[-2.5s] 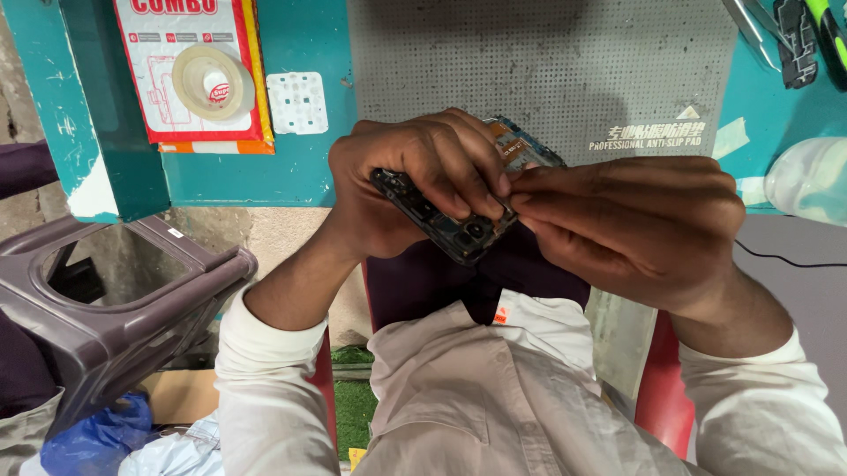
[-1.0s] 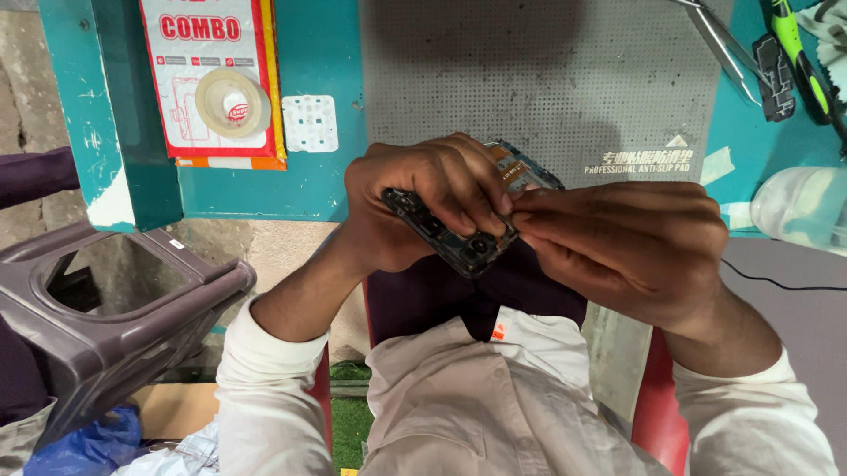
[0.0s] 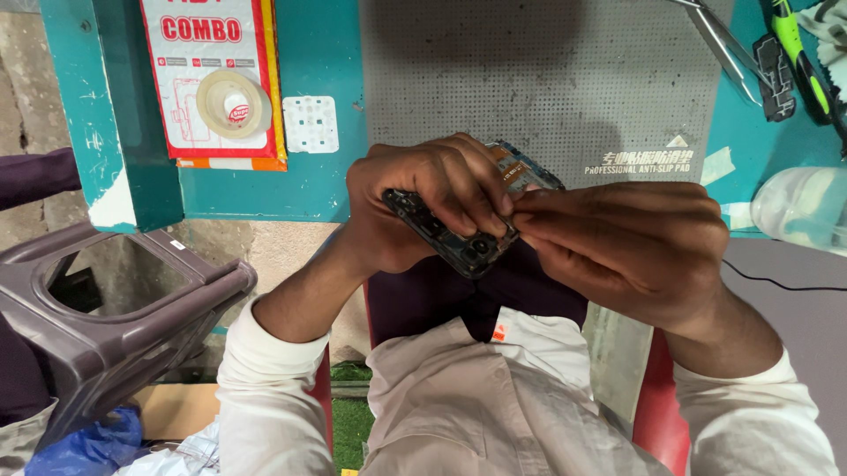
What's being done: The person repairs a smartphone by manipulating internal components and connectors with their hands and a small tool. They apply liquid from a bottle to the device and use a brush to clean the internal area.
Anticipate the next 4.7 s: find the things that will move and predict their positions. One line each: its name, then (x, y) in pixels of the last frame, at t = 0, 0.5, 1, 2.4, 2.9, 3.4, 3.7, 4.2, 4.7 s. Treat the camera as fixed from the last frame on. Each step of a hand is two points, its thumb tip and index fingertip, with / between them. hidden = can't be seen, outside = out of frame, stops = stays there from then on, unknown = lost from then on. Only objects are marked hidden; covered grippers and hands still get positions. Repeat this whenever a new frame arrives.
left hand: (485, 239)/(459, 231) (479, 231)/(454, 223) (467, 246)/(437, 228) (471, 239)/(440, 215) (469, 241)/(441, 217) (468, 237)/(442, 215) (468, 238)/(442, 217) (468, 236)/(441, 214) (467, 228)/(439, 209)

